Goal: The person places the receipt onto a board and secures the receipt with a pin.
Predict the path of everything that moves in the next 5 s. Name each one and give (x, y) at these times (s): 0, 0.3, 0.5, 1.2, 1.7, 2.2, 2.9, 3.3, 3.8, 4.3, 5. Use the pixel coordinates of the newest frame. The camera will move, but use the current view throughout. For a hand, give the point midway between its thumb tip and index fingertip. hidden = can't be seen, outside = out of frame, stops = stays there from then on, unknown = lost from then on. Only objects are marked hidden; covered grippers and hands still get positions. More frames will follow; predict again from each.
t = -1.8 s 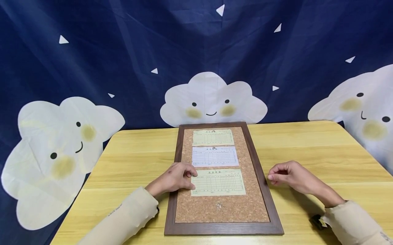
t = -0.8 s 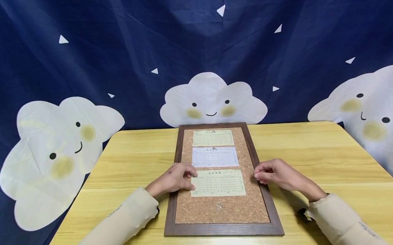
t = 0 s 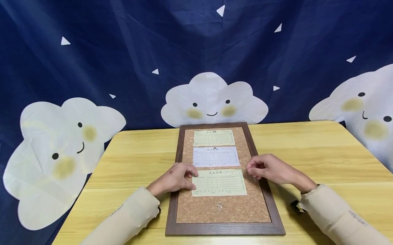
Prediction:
small clear push pin: (246, 170) (241, 169) (238, 168) (227, 168) (223, 168) (219, 168) (214, 169) stops
right hand: (249, 173) (244, 172) (241, 172) (230, 173) (226, 170) (222, 168) (216, 171) stops

